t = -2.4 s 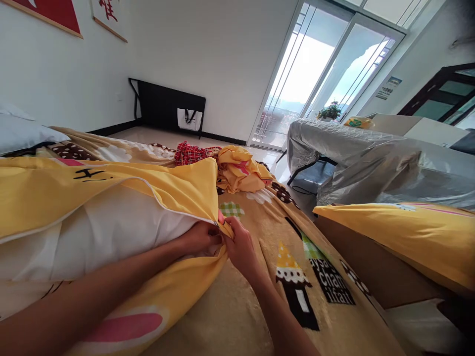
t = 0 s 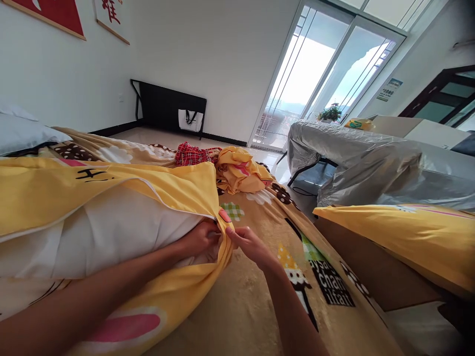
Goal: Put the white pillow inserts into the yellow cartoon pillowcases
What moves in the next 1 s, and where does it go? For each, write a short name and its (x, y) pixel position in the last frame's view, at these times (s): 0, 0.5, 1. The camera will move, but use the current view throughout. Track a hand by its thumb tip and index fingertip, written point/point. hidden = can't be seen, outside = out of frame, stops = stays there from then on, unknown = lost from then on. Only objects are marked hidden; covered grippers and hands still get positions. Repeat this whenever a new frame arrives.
yellow cartoon rabbit pillowcase: (122, 176) (126, 173) (146, 249)
white pillow insert: (105, 232) (108, 228) (81, 202)
left hand: (224, 238)/(230, 242) (229, 228)/(236, 236) unknown
right hand: (224, 229)/(234, 247) (242, 224)/(238, 241) (244, 237)/(241, 236)

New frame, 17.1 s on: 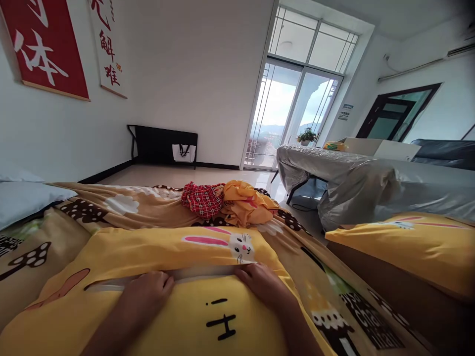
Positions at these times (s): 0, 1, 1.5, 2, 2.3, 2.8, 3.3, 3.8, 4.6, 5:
yellow cartoon rabbit pillowcase: (182, 302) (195, 293) (205, 288) (211, 295) (214, 299) (220, 299) (222, 297) (197, 291) (169, 302) (173, 305)
white pillow insert: (189, 273) (197, 265) (201, 261) (187, 266) (183, 268) (184, 266) (183, 266) (204, 262) (174, 271) (191, 263)
left hand: (171, 277)/(167, 296) (166, 279)/(166, 286) unknown
right hand: (237, 269)/(238, 280) (276, 250)/(274, 260) (264, 263)/(263, 259) (272, 257)/(267, 260) (270, 253)/(267, 255) (272, 252)/(267, 254) (273, 252)/(268, 256) (267, 250)/(260, 251) (217, 271)/(220, 285) (126, 291)/(126, 289)

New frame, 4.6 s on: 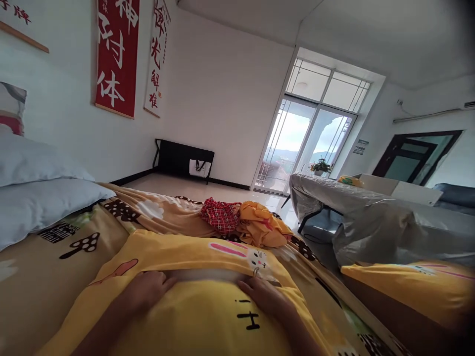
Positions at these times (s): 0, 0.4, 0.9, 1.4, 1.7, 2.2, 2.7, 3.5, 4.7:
yellow cartoon rabbit pillowcase: (200, 302) (207, 302) (201, 306) (199, 309) (198, 310) (199, 308) (203, 307) (206, 307) (212, 308)
white pillow insert: (204, 275) (223, 269) (220, 273) (218, 275) (220, 276) (219, 275) (220, 274) (225, 276) (228, 277)
right hand: (241, 282)/(242, 296) (172, 283)/(169, 281) (159, 273)/(149, 276) (149, 278)/(139, 285) (145, 282)/(142, 287) (145, 287)/(140, 290) (153, 273)/(145, 281) (163, 275)/(157, 282) (175, 264)/(168, 271)

